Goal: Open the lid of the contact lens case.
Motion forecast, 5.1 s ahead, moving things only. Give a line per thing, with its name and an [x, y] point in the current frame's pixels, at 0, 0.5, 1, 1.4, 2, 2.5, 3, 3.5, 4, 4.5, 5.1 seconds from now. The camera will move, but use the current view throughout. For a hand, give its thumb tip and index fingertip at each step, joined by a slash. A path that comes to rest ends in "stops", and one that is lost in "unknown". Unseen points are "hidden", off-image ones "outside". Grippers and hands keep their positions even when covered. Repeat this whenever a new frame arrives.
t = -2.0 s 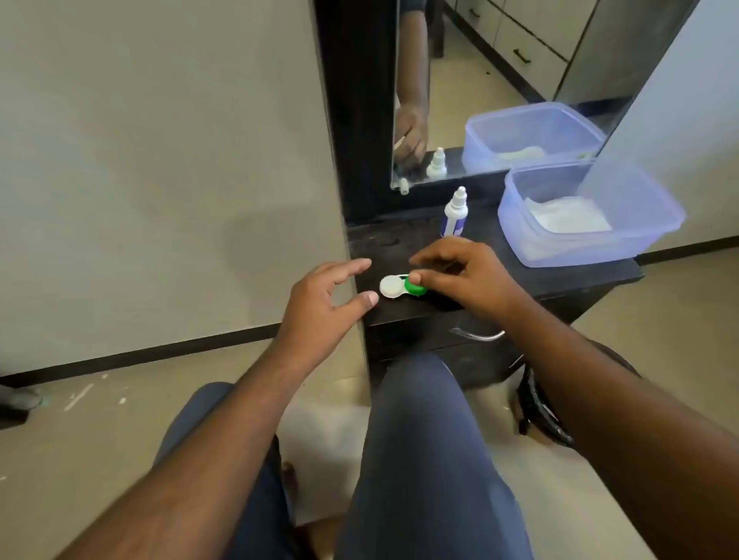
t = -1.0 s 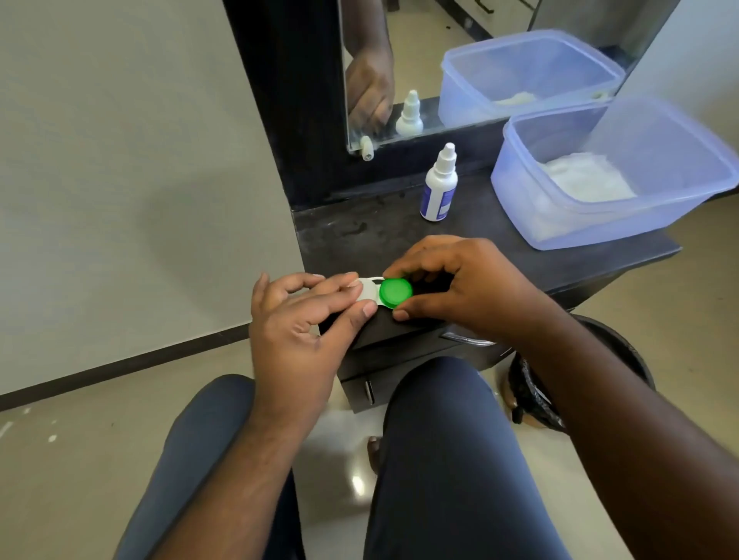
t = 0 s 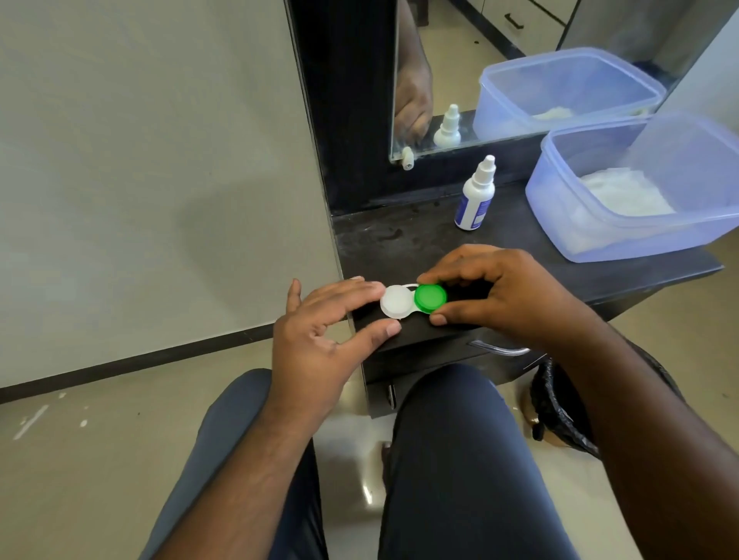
white lens case lid: [397, 301] [398, 299] [389, 271] [384, 253] stops
green lens case lid: [431, 298] [431, 297] [430, 299] [430, 298] [422, 303] [422, 304] [422, 299] [425, 299] [424, 297] [425, 277] [419, 269]
left hand: [407, 328]/[389, 285] [420, 311]/[402, 252] [405, 245]/[400, 246] [402, 217]/[393, 236] [406, 326]/[392, 291] [401, 323]/[393, 286] [405, 322]/[394, 289] [406, 323]/[394, 289] [406, 323]/[394, 290] [406, 324]/[393, 289] [408, 324]/[398, 286]
right hand: [431, 322]/[416, 279] [432, 322]/[417, 278] [432, 323]/[416, 280] [430, 322]/[416, 279] [420, 323]/[416, 265] [421, 321]/[408, 285] [424, 318]/[412, 282] [419, 325]/[405, 270] [419, 322]/[405, 260] [425, 287]/[417, 254] [450, 250]/[444, 242]

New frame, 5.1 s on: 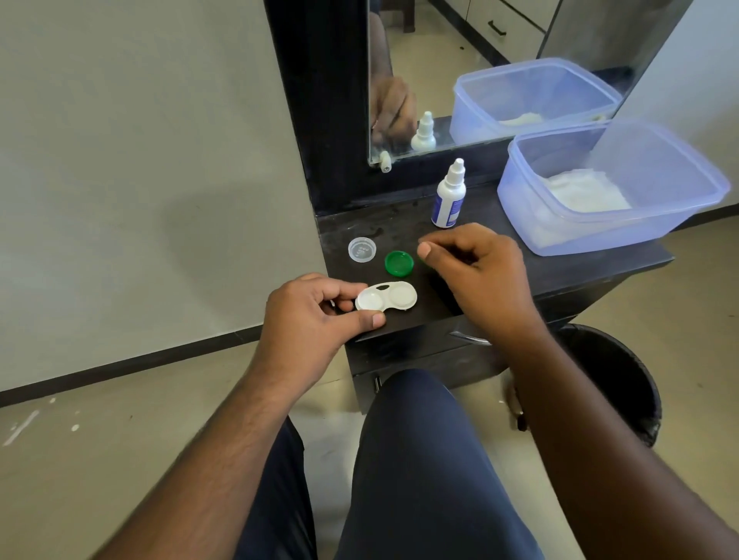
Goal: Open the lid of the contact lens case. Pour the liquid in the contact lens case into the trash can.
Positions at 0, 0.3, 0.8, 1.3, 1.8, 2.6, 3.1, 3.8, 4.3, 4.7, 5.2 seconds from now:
white contact lens case base: [386, 297] [412, 299] [545, 308] [693, 323] [694, 346] [657, 350] hidden hidden [670, 328] [666, 308] [477, 286]
left hand: [385, 314]/[376, 279] [409, 318]/[399, 278] [534, 331]/[523, 279] [701, 292]/[712, 261] [702, 281]/[714, 255] [690, 281]/[688, 278] [681, 279]/[671, 281] [665, 281]/[652, 289] [680, 282]/[654, 287] [643, 325]/[619, 276] [442, 312]/[425, 261]
right hand: [423, 245]/[418, 238] [436, 329]/[433, 276] [555, 333]/[560, 289] [689, 340]/[713, 313] [689, 362]/[713, 338] [660, 358]/[653, 336] [668, 346]/[650, 332] [677, 339]/[667, 325] [671, 342]/[676, 320] [684, 333]/[674, 292] [484, 300]/[488, 256]

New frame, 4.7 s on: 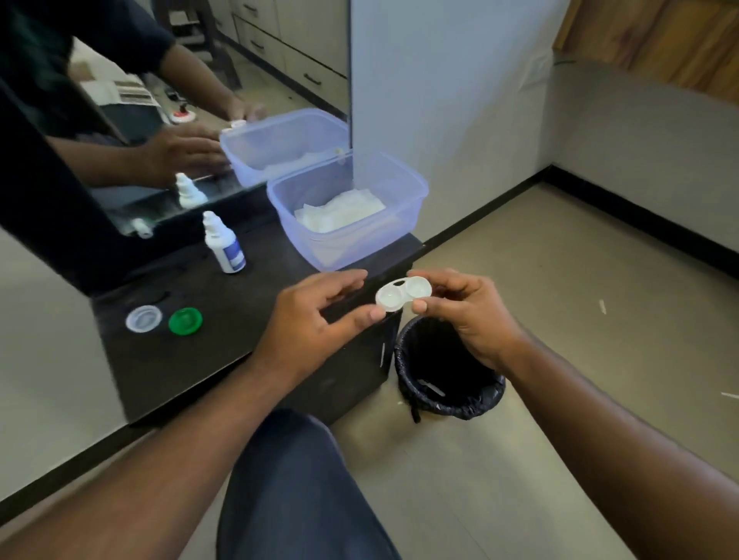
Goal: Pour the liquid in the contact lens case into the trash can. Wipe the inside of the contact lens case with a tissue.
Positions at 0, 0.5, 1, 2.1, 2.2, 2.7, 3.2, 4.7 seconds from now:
white contact lens case base: [403, 292] [260, 319] [265, 310] [267, 309] [267, 309] [265, 308] [265, 308] [259, 308]
white tissue: [339, 211] [339, 211] [339, 211] [339, 211] [339, 211] [348, 210] [339, 216] [296, 157]
left hand: [383, 311]/[370, 277] [231, 353]/[209, 311] [241, 348]/[219, 309] [290, 311]/[272, 281] [289, 311]/[272, 283] [287, 312]/[272, 283] [286, 312]/[273, 282] [280, 321]/[263, 288]
right hand: [414, 308]/[408, 277] [268, 330]/[264, 290] [268, 313]/[270, 278] [344, 229]/[338, 226] [342, 234]/[341, 229] [353, 194]/[350, 193] [366, 224]/[367, 226] [302, 105]/[291, 110]

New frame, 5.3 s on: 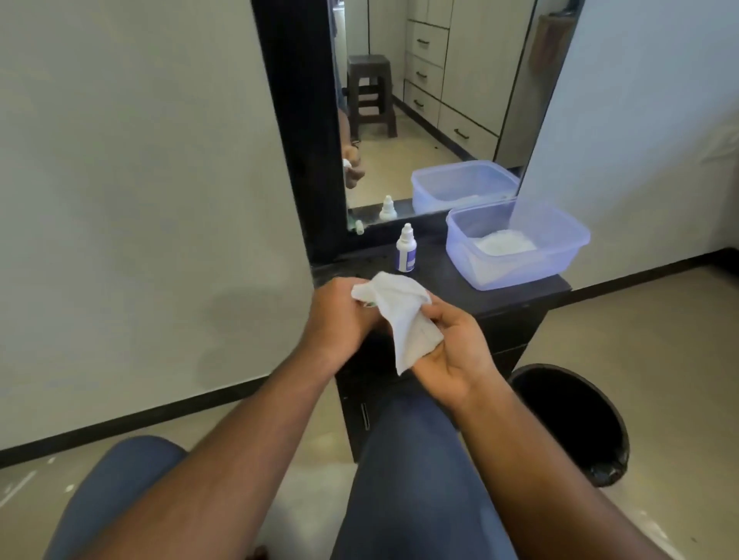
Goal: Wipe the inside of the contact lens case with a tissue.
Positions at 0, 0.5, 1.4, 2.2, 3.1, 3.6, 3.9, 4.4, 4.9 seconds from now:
white contact lens case base: [326, 348] [230, 398] [272, 430] [284, 431] [270, 453] [272, 448] [274, 447] [275, 441] [284, 423]
white tissue: [402, 314] [285, 413] [308, 431] [296, 435] [271, 446] [284, 486] [279, 470] [288, 484] [315, 443]
left hand: [389, 306]/[385, 317] [252, 401]/[243, 383] [271, 428]/[267, 427] [276, 439]/[278, 444] [261, 444]/[267, 454] [265, 438]/[270, 447] [267, 439]/[272, 449] [263, 436]/[270, 444] [275, 420]/[278, 426]
right hand: [413, 307]/[395, 287] [277, 405]/[281, 394] [301, 410]/[298, 403] [287, 417]/[281, 406] [274, 467]/[268, 464] [269, 469]/[259, 457] [275, 457]/[269, 448] [269, 457]/[263, 446] [313, 411]/[304, 417]

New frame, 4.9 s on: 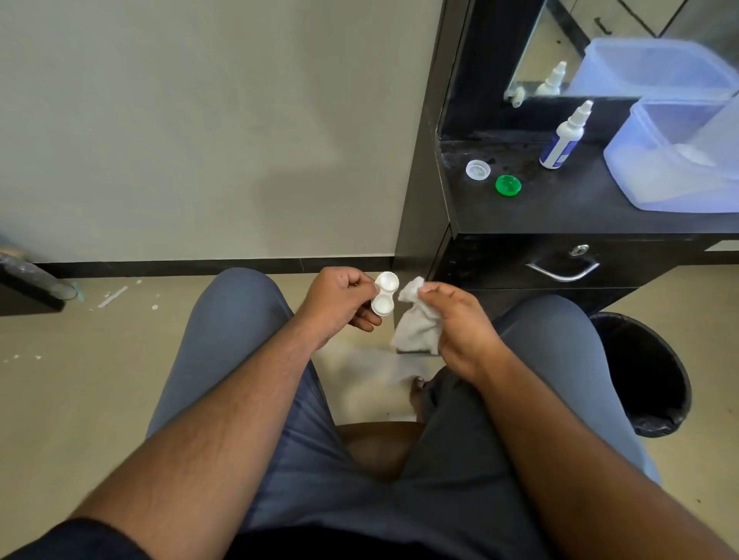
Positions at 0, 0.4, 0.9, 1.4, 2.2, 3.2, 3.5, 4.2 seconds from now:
white contact lens case base: [385, 294] [386, 298] [388, 302] [381, 290] [381, 297] [390, 313] [392, 311] [371, 324]
white tissue: [417, 320] [403, 323] [406, 351] [410, 322] [388, 318] [396, 325] [395, 338] hidden
left hand: [375, 290]/[379, 295] [379, 293]/[381, 299] [375, 303]/[377, 307] [370, 291]/[372, 297] [366, 296]/[369, 302] [382, 306]/[385, 315] [384, 306]/[385, 314] [364, 313]/[369, 321]
right hand: [420, 290]/[410, 294] [389, 303]/[388, 296] [390, 317]/[398, 318] [394, 298]/[394, 289] [385, 315]/[381, 312] [387, 321]/[390, 327] [394, 322]/[389, 335] [385, 330]/[371, 319]

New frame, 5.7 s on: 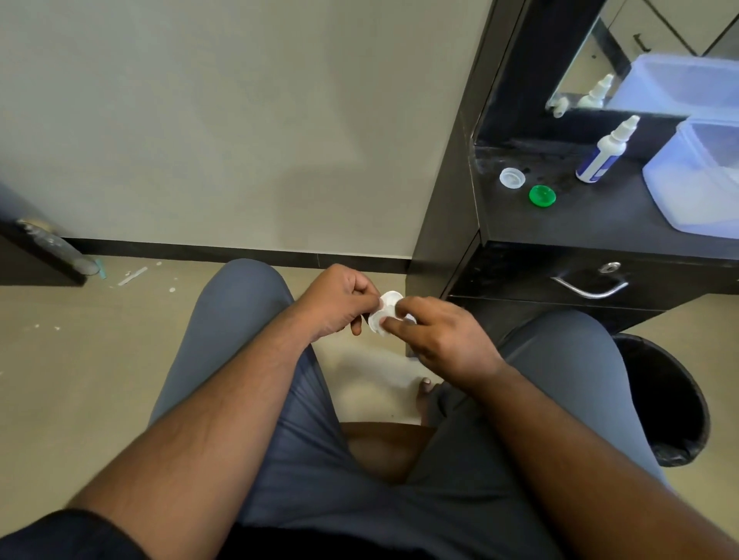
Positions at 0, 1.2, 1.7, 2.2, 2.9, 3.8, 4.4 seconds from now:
white contact lens case base: [385, 312] [387, 316] [387, 320] [381, 336] [392, 328] [399, 316] [398, 322]
white tissue: [400, 320] [422, 315] [401, 317] [403, 309] [402, 318] [415, 326] [413, 303]
left hand: [375, 303]/[380, 311] [379, 306]/[383, 313] [384, 307]/[385, 316] [374, 317]/[380, 330] [389, 315]/[388, 321] stops
right hand: [406, 328]/[389, 314] [421, 300]/[411, 290] [395, 315]/[392, 312] [411, 309]/[406, 304] [405, 312]/[407, 316] [410, 306]/[412, 306] [409, 311]/[416, 322]

